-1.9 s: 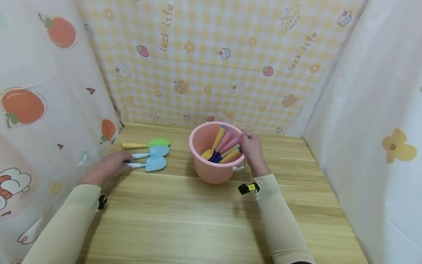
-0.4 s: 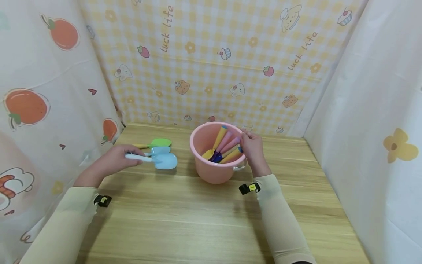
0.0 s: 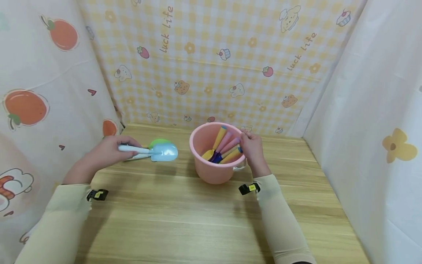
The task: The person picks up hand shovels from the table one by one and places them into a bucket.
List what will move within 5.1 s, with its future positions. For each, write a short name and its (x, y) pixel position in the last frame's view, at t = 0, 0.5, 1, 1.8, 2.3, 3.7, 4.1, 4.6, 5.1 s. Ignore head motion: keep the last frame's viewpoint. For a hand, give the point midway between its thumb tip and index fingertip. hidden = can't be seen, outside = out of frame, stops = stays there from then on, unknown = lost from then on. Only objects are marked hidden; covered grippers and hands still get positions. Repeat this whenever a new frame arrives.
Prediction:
light blue rounded shovel: (151, 151) (155, 144) (173, 134) (196, 139) (201, 143) (205, 151) stops
left hand: (135, 152) (138, 143) (156, 133) (181, 134) (188, 136) (198, 147) (199, 145) (202, 146) (203, 140)

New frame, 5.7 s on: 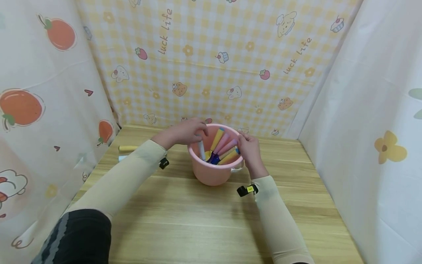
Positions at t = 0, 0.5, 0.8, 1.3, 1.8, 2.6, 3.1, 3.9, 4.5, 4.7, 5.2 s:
light blue pointed shovel: (122, 158) (122, 158) (122, 158) (122, 158) (122, 158) (147, 156) (147, 156) (148, 159) (151, 156) (152, 155) (150, 146)
left hand: (202, 137) (189, 130) (174, 132) (146, 144) (137, 155) (137, 157) (136, 159) (138, 162) (140, 159) (141, 158) (140, 149)

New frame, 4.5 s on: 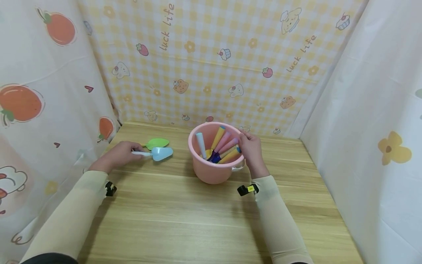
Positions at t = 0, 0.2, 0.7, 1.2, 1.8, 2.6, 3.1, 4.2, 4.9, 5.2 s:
light blue pointed shovel: (151, 154) (152, 153) (151, 144) (155, 133) (167, 126) (188, 129) (197, 135) (206, 148) (208, 153) (209, 155)
left hand: (140, 156) (142, 155) (140, 147) (144, 135) (153, 128) (175, 128) (185, 134) (195, 142) (199, 147) (201, 149)

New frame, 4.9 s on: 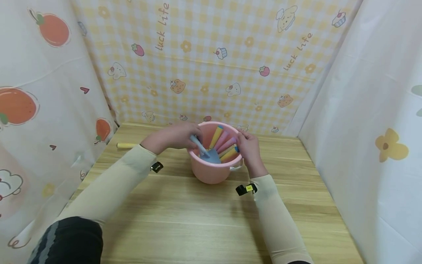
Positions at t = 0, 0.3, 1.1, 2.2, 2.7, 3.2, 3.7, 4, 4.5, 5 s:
light blue pointed shovel: (206, 153) (207, 155) (208, 157) (209, 159) stops
left hand: (196, 147) (198, 148) (202, 154) (202, 154) (203, 156) (204, 153) (207, 155) (207, 154) (189, 139) (150, 134)

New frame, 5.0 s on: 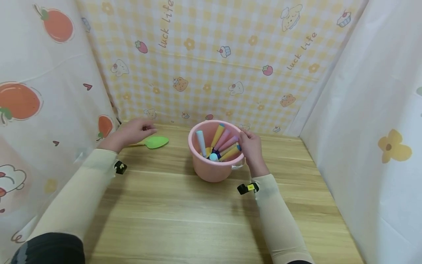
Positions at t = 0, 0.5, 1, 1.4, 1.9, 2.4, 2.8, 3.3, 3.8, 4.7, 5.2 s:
green shovel with yellow handle: (145, 143) (145, 143) (145, 143) (151, 139) (153, 139) (152, 140) (151, 141) (152, 135) (152, 133) (162, 121) (178, 119)
left hand: (153, 132) (141, 136) (140, 141) (139, 143) (139, 145) (140, 146) (139, 146) (140, 142) (138, 139) (143, 129) (153, 127)

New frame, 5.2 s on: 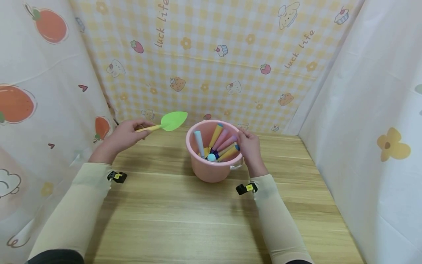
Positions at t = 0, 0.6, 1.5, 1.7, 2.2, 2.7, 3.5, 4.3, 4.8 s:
green shovel with yellow handle: (160, 126) (174, 128) (192, 136) (195, 139) (199, 144) (203, 148) (209, 150) (213, 151) (213, 151)
left hand: (150, 128) (161, 130) (179, 136) (183, 138) (188, 142) (192, 146) (199, 148) (202, 149) (204, 149)

